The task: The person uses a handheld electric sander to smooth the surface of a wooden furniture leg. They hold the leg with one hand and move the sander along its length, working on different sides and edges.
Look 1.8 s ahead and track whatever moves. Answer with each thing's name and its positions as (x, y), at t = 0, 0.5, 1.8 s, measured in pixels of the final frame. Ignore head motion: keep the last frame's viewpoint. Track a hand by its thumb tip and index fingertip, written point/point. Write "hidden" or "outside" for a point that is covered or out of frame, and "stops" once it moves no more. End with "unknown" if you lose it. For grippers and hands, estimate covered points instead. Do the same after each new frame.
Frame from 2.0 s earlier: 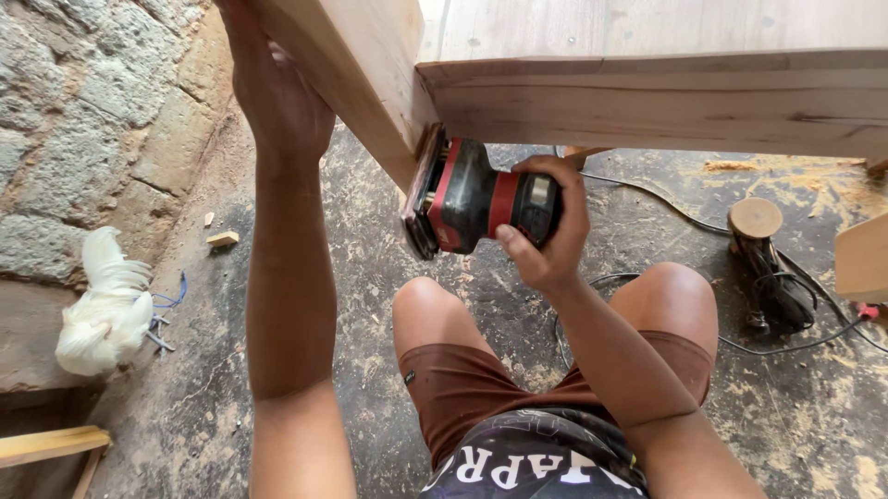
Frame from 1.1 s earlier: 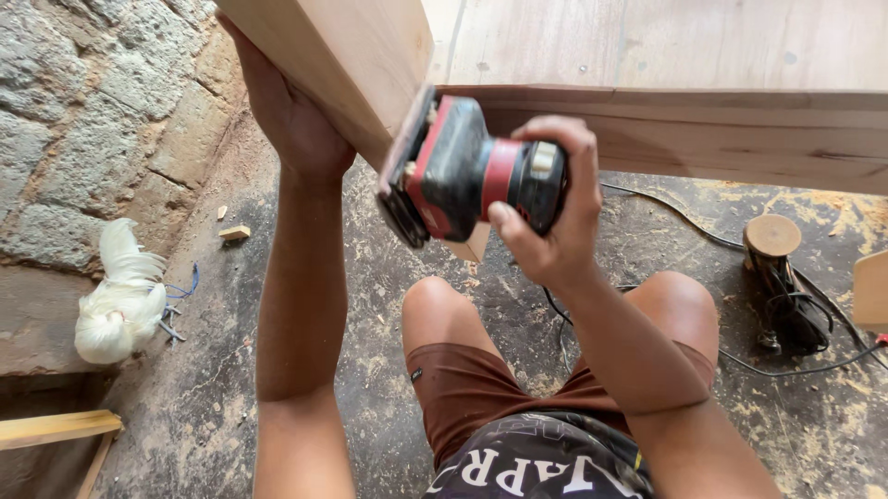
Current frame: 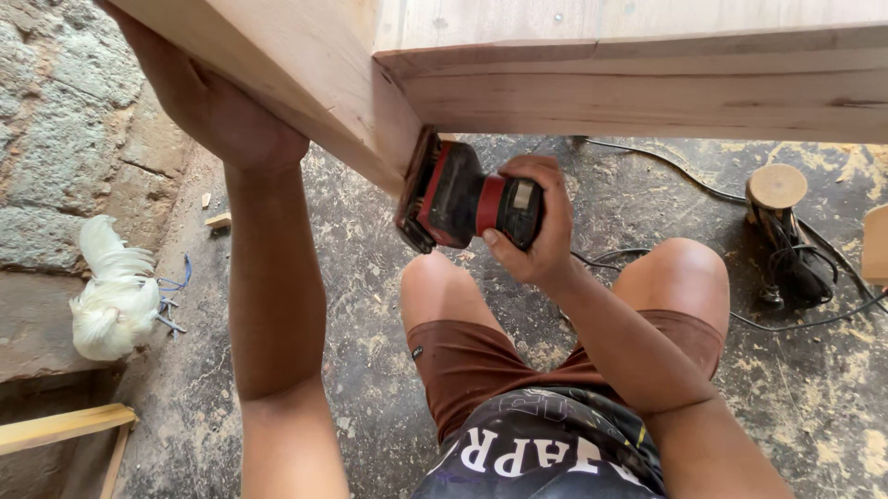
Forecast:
red and black electric sander: (465, 197) (401, 97) (487, 172)
left hand: (177, 52)/outside (206, 31)/outside (276, 94)/(159, 59)
right hand: (486, 224)/(512, 170) (453, 155)/(500, 50) (511, 180)/(534, 135)

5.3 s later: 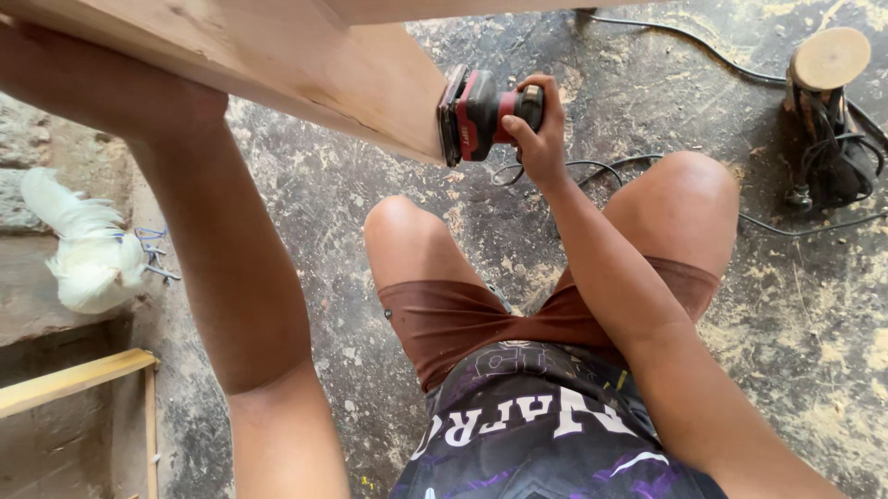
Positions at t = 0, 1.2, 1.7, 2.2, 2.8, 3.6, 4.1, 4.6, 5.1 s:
red and black electric sander: (484, 115) (383, 120) hidden hidden (409, 136) outside (251, 131) (461, 162) (458, 147)
right hand: (497, 106)/(515, 71) (399, 178)/(463, 128) unknown

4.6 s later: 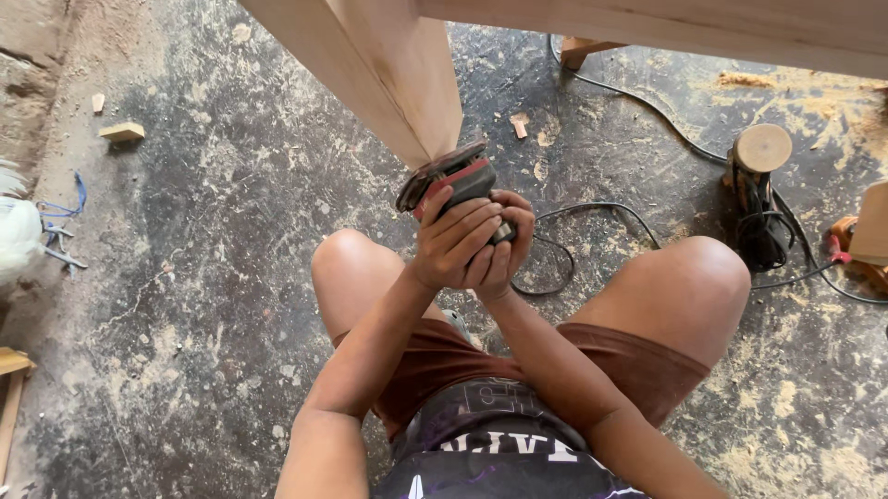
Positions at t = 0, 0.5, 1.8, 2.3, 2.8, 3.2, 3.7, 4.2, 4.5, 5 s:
red and black electric sander: (455, 189) (465, 173) (487, 91) hidden hidden hidden (499, 77) (613, 187) hidden outside
left hand: (488, 242)/(493, 221) (490, 244)/(507, 198) outside outside (181, 71)/(108, 43) (230, 8)/outside outside outside outside outside
right hand: (504, 245)/(500, 213) (501, 248)/(512, 186) (527, 34)/(520, 20) unknown

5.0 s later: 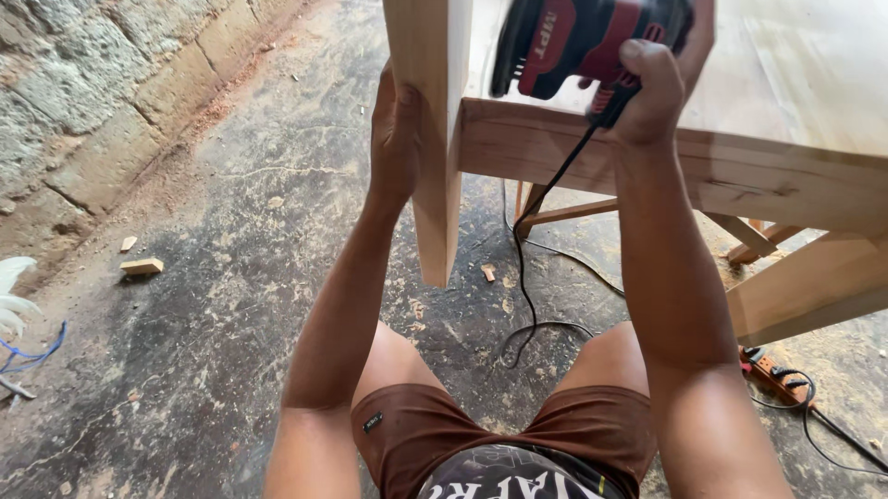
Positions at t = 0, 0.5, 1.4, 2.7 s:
red and black electric sander: (583, 42) (551, 41) (634, 108) (526, 48)
left hand: (407, 76)/(405, 37) (430, 126)/(407, 88) (703, 213)/(661, 193) (547, 254)/(526, 183)
right hand: (637, 46)/outside (615, 28)/outside (728, 183)/(768, 100) (578, 15)/(593, 16)

